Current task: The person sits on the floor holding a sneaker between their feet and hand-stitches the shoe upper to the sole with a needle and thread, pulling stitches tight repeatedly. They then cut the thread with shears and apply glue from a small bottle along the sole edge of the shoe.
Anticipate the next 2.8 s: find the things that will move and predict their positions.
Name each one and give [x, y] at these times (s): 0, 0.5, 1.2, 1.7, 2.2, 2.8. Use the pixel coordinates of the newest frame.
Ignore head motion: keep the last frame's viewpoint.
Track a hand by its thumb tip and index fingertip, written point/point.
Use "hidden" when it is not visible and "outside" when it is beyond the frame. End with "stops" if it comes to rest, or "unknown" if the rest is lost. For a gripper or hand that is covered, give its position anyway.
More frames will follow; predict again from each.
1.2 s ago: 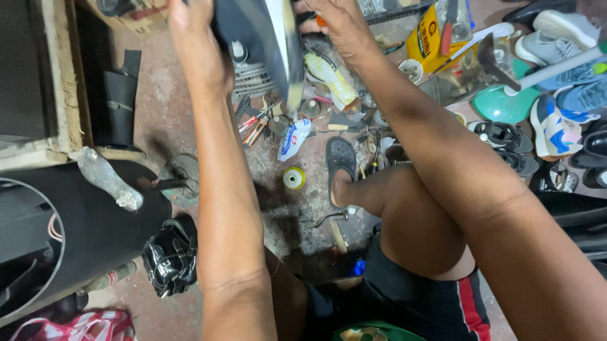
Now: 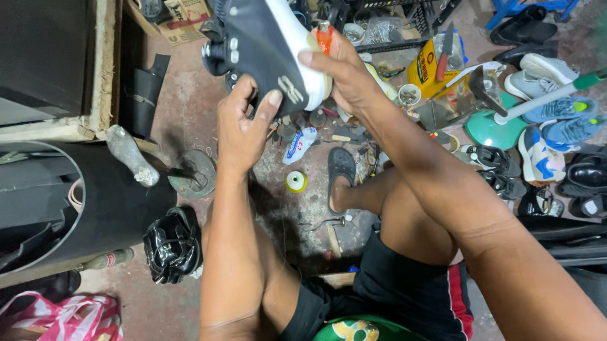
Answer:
dark sneaker with white sole: [268, 49] [261, 67] [259, 73] [261, 71] [263, 67] [264, 106]
orange lighter: [324, 39] [315, 39] [310, 50] [315, 55] [316, 53] [315, 78]
left hand: [275, 93]/[271, 87] [251, 81]/[253, 60] [245, 78]/[253, 64] [270, 93]/[270, 75] [271, 98]/[262, 73] [262, 132]/[259, 115]
right hand: [305, 57]/[296, 38] [299, 55]/[294, 51] [291, 67]/[295, 61] [284, 92]/[305, 62] [293, 94]/[308, 61] [305, 109]/[291, 83]

